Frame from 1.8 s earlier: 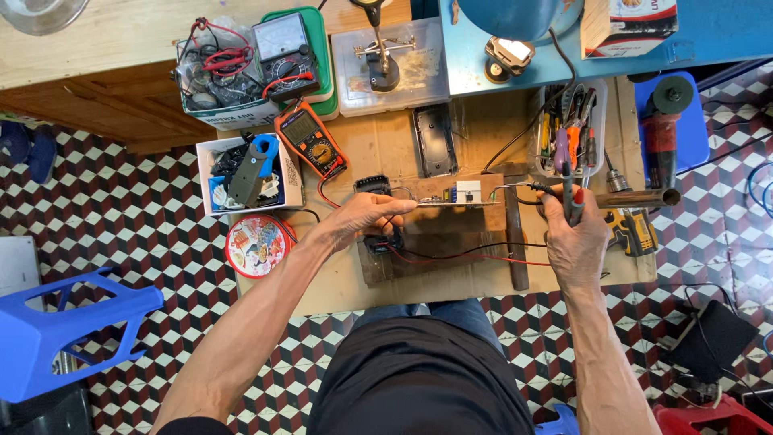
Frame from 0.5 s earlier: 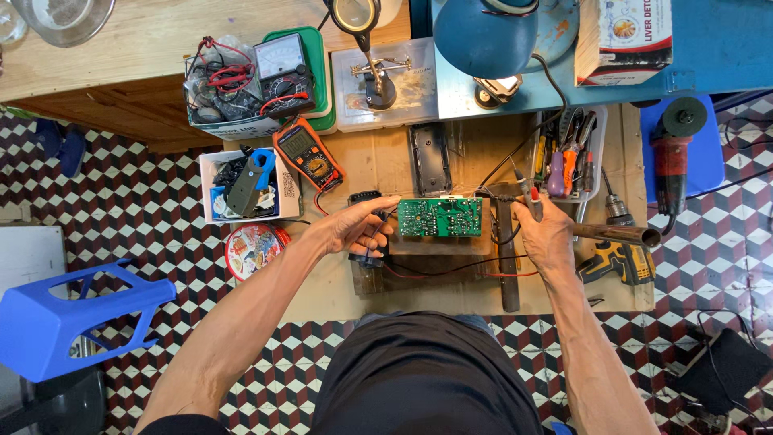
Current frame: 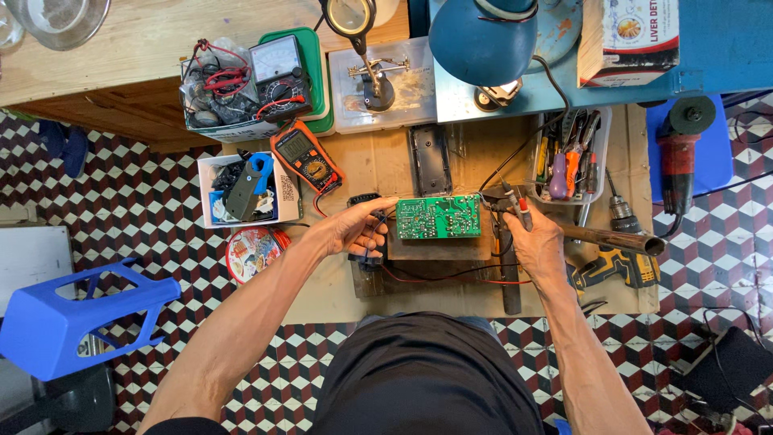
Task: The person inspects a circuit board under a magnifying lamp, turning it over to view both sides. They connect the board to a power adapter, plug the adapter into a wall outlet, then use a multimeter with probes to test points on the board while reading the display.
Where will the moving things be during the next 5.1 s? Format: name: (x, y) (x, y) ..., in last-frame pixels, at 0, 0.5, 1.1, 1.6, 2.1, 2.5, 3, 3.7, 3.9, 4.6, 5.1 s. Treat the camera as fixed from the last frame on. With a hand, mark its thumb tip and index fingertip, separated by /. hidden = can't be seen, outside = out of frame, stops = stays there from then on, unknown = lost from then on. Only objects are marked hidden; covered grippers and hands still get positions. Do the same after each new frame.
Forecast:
green circuit board: (438, 217) (441, 218) (443, 218) (443, 218) (443, 218) (443, 218) (443, 224) (438, 233) stops
multimeter probe with red lead: (525, 213) (531, 216) (537, 215) (538, 216) (539, 215) (539, 216) (540, 217) (580, 248) (550, 293) (574, 265) (584, 266)
multimeter probe with black lead: (513, 203) (521, 209) (527, 209) (527, 208) (529, 206) (529, 208) (530, 210) (574, 230) (527, 296) (384, 275) (446, 319)
left hand: (392, 199)/(382, 231) (379, 199)/(384, 231) (398, 248)/(389, 192) (395, 244)/(394, 191) (398, 240)/(400, 189) (400, 239)/(403, 190) (397, 244)/(401, 198) (397, 256)/(387, 213) (450, 309)/(449, 291) (387, 277)/(379, 240) (454, 320)/(457, 289)
right hand: (507, 216)/(510, 208) (511, 219)/(512, 213) (514, 217)/(516, 211) (516, 218)/(517, 213) (517, 216)/(518, 219) (518, 218)/(518, 221) (519, 219)/(520, 221) (553, 239)/(556, 231) (528, 290)/(513, 292) (562, 263)/(559, 264) (602, 247)/(592, 212)

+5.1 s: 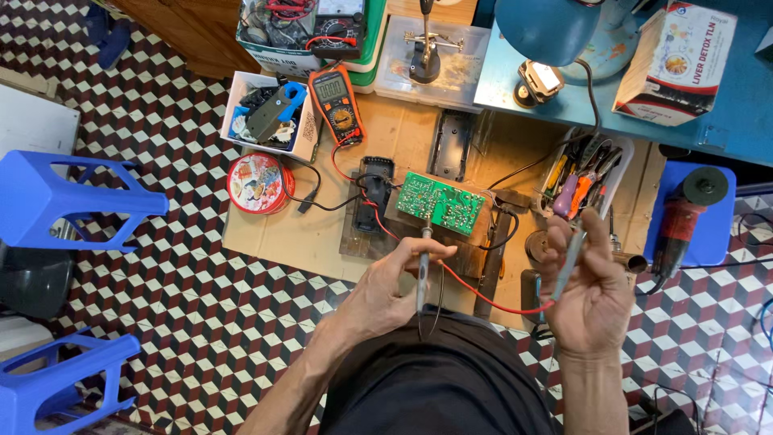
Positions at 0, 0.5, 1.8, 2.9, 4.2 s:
multimeter probe with red lead: (566, 266) (537, 267) (523, 240) (522, 253) (521, 238)
multimeter probe with black lead: (423, 273) (419, 233) (426, 221) (411, 232) (432, 215)
left hand: (430, 276)/(443, 249) (436, 230)/(436, 212) (448, 214)/(448, 207) (431, 226)/(431, 217) (453, 206)/(454, 199)
right hand: (589, 250)/(590, 219) (522, 255)/(533, 238) (516, 229)/(511, 221) (514, 242)/(508, 234) (512, 229)/(508, 217)

